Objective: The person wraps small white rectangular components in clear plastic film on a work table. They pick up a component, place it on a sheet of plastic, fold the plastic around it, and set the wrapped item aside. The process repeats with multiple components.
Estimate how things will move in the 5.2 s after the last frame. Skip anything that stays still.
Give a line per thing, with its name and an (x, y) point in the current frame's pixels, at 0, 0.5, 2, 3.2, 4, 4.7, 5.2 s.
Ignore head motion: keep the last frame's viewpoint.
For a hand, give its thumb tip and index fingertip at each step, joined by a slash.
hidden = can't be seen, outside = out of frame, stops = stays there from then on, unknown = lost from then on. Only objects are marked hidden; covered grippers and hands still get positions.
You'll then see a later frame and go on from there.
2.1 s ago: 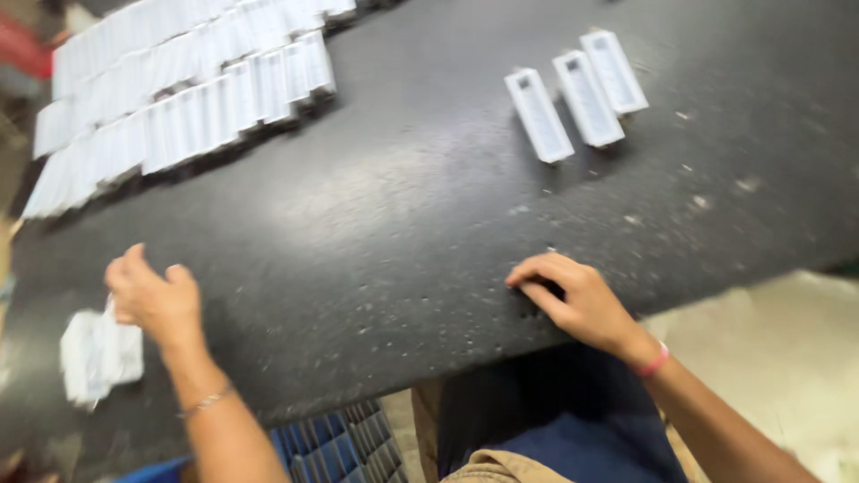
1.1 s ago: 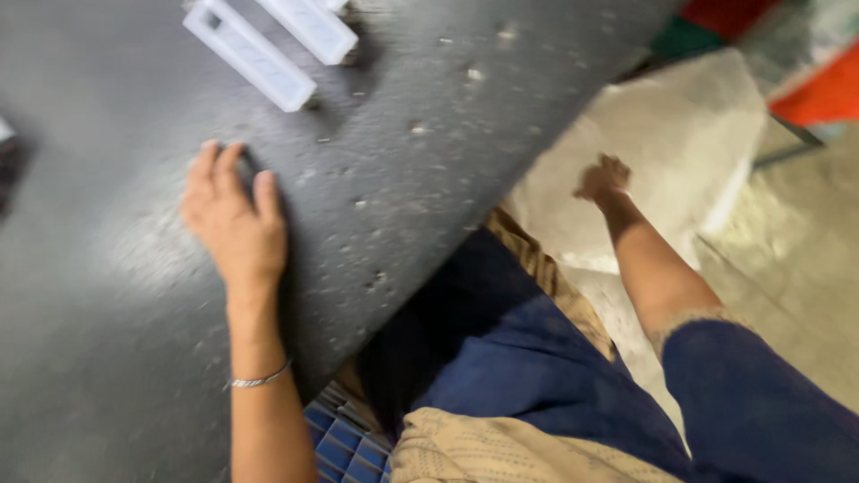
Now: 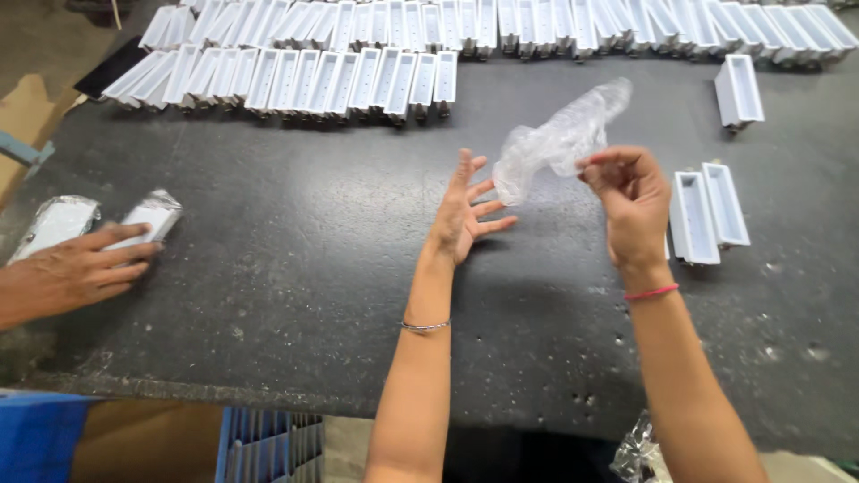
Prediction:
white rectangular component: (645, 216) (645, 216) (645, 216) (634, 197) (571, 197) (533, 204) (536, 207)
clear plastic film: (561, 141) (499, 181) (509, 205) (496, 165) (529, 179) (553, 203) (565, 218)
left hand: (470, 163)/(484, 163) (448, 170)/(426, 151) (443, 175)/(433, 180) (495, 179)/(487, 173) (569, 215)/(573, 197) (621, 248)/(635, 231) (490, 182)/(495, 163)
right hand: (588, 170)/(598, 159) (578, 209)/(579, 189) (538, 237)/(552, 171) (624, 222)/(633, 183) (589, 202)/(569, 197) (560, 222)/(550, 218) (620, 235)/(589, 221)

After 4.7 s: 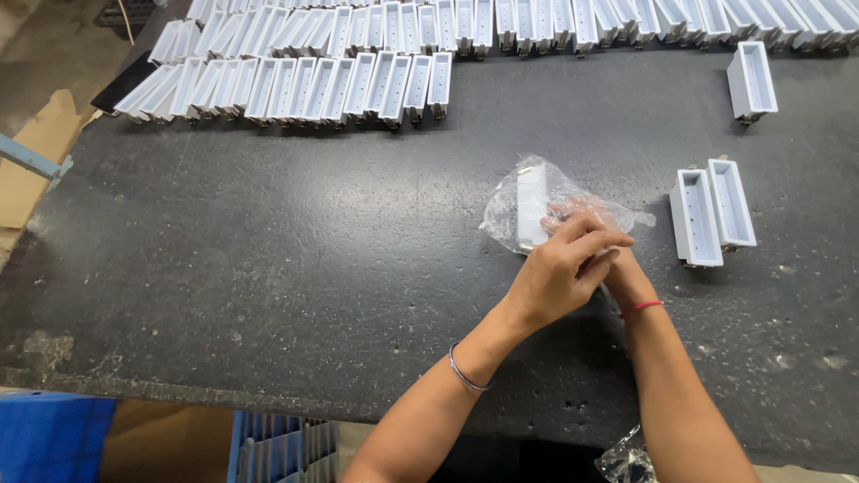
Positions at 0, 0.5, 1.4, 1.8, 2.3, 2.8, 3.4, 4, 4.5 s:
white rectangular component: (533, 207) (530, 212) (501, 296) (502, 304) (525, 243) (533, 296) (553, 220) (524, 257) (530, 261)
clear plastic film: (550, 207) (559, 223) (532, 272) (530, 271) (509, 213) (499, 278) (543, 177) (524, 227) (536, 233)
left hand: (614, 255)/(628, 237) (483, 187)/(487, 168) (536, 253)/(512, 229) (528, 262)/(523, 253) (467, 175)/(468, 183) (487, 220)/(493, 195) (486, 214)/(478, 184) (524, 220)/(513, 203) (519, 232)/(537, 210)
right hand: (561, 225)/(552, 220) (615, 240)/(586, 225) (569, 237)/(570, 222) (579, 201)/(583, 189) (536, 240)/(530, 218) (537, 282)/(520, 263) (570, 211)/(560, 197) (541, 245)/(531, 225) (546, 250)/(533, 220)

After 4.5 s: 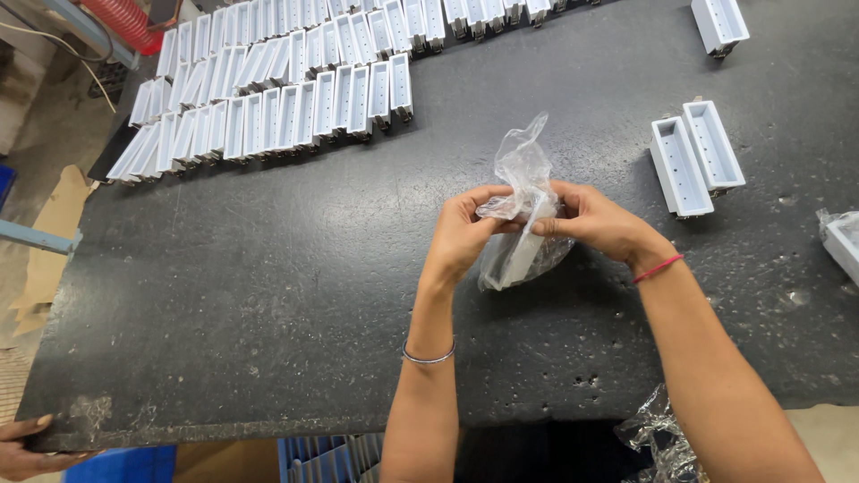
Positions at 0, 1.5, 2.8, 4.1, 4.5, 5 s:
white rectangular component: (523, 241) (518, 230) (526, 223) (517, 228) (510, 234) (502, 240)
clear plastic film: (523, 212) (525, 216) (530, 216) (519, 225) (513, 229) (508, 229)
left hand: (506, 215)/(520, 189) (516, 207)/(515, 184) (521, 210)/(534, 179) (510, 209)/(516, 202) (515, 214)/(498, 189) (510, 213)/(508, 184)
right hand: (535, 228)/(520, 200) (553, 192)/(548, 180) (543, 187)/(542, 177) (537, 192)/(539, 183) (536, 192)/(538, 184) (545, 208)/(525, 181)

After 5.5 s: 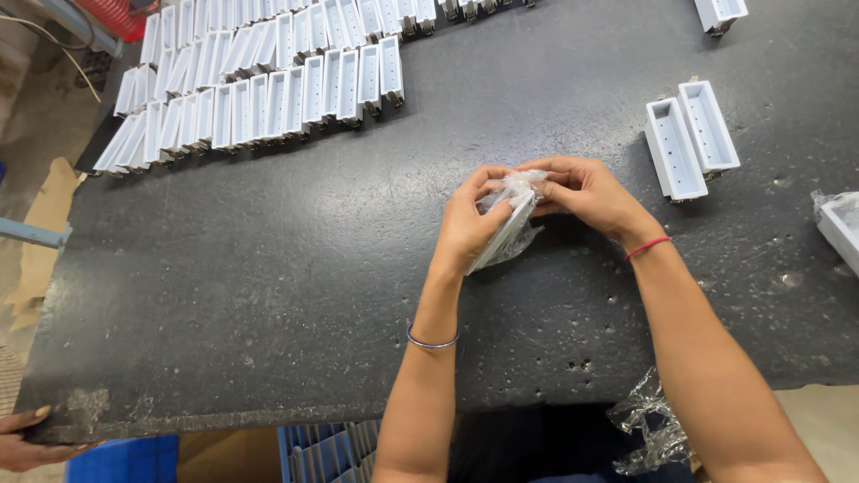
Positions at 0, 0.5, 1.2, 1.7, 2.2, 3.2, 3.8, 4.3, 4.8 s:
white rectangular component: (505, 225) (511, 214) (500, 222) (496, 226) (494, 224) (424, 227) (180, 314) stops
clear plastic film: (507, 219) (513, 206) (504, 217) (499, 223) (495, 223) (427, 224) (180, 312) stops
crumpled clear plastic scrap: (650, 423) (650, 423) (650, 423) (650, 423) (650, 423) (650, 423) (650, 423) (643, 421) (520, 195)
left hand: (514, 201)/(511, 175) (506, 198)/(508, 174) (525, 226)/(502, 175) (506, 214)/(502, 183) (503, 218)/(496, 178) (418, 229)/(412, 205) (322, 280)/(300, 257) (629, 373)/(620, 361) (486, 173)/(477, 171)
right hand: (535, 185)/(517, 171) (536, 190)/(517, 172) (555, 172)/(543, 157) (553, 177)/(540, 163) (528, 208)/(519, 194) (549, 166)/(545, 149) (542, 167)/(538, 163) (550, 155)/(543, 161) (543, 175)/(534, 158)

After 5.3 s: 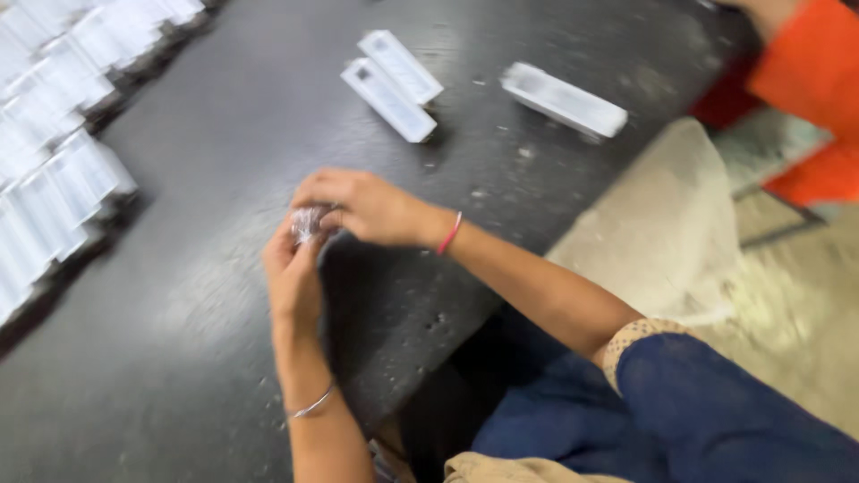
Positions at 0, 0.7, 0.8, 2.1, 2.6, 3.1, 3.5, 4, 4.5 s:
plastic-wrapped white component: (565, 101) (565, 101) (565, 101) (242, 371) hidden hidden hidden outside outside
clear plastic film: hidden hidden hidden hidden hidden hidden (680, 250) (316, 193) (269, 188)
left hand: (321, 232)/(321, 212) (313, 228)/(316, 220) (311, 229)/(316, 220) (191, 379)/(168, 348) unknown
right hand: (322, 223)/(296, 202) (643, 234)/(636, 228) (603, 266)/(595, 255) (497, 332)/(480, 320) (567, 274)/(565, 262) (585, 256)/(581, 254) (707, 248)/(684, 228) (335, 172)/(300, 148) (315, 143)/(323, 144)

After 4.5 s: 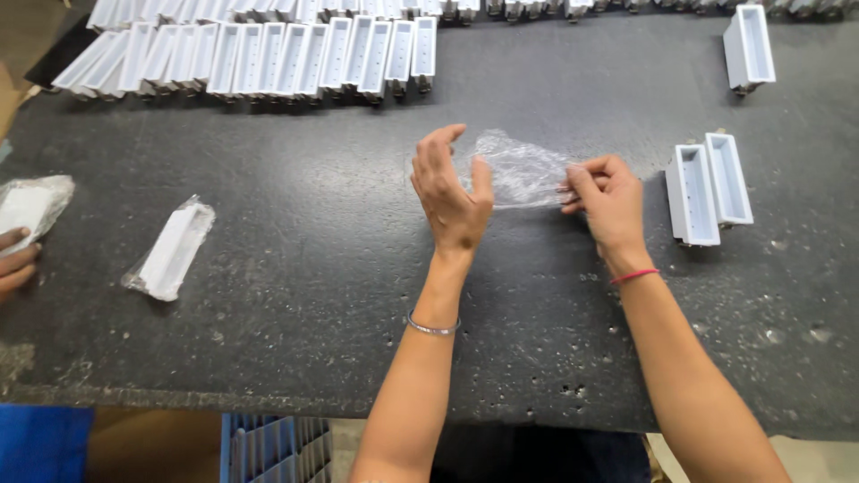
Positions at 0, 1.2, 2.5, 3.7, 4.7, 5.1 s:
clear plastic film: (517, 172) (505, 160) (507, 170) (488, 173) (502, 269) (494, 236)
white rectangular component: (693, 195) (674, 175) (544, 174) (510, 179) (493, 271) (493, 246)
left hand: (488, 157)/(464, 133) (490, 179)/(488, 158) (536, 197)/(549, 172) (537, 222)/(543, 203) (516, 230)/(508, 229) (483, 180)/(457, 175)
right hand: (574, 168)/(577, 173) (669, 190)/(675, 170) (563, 186)/(539, 177) (512, 221)/(505, 193) (552, 190)/(542, 193) (580, 185)/(569, 196)

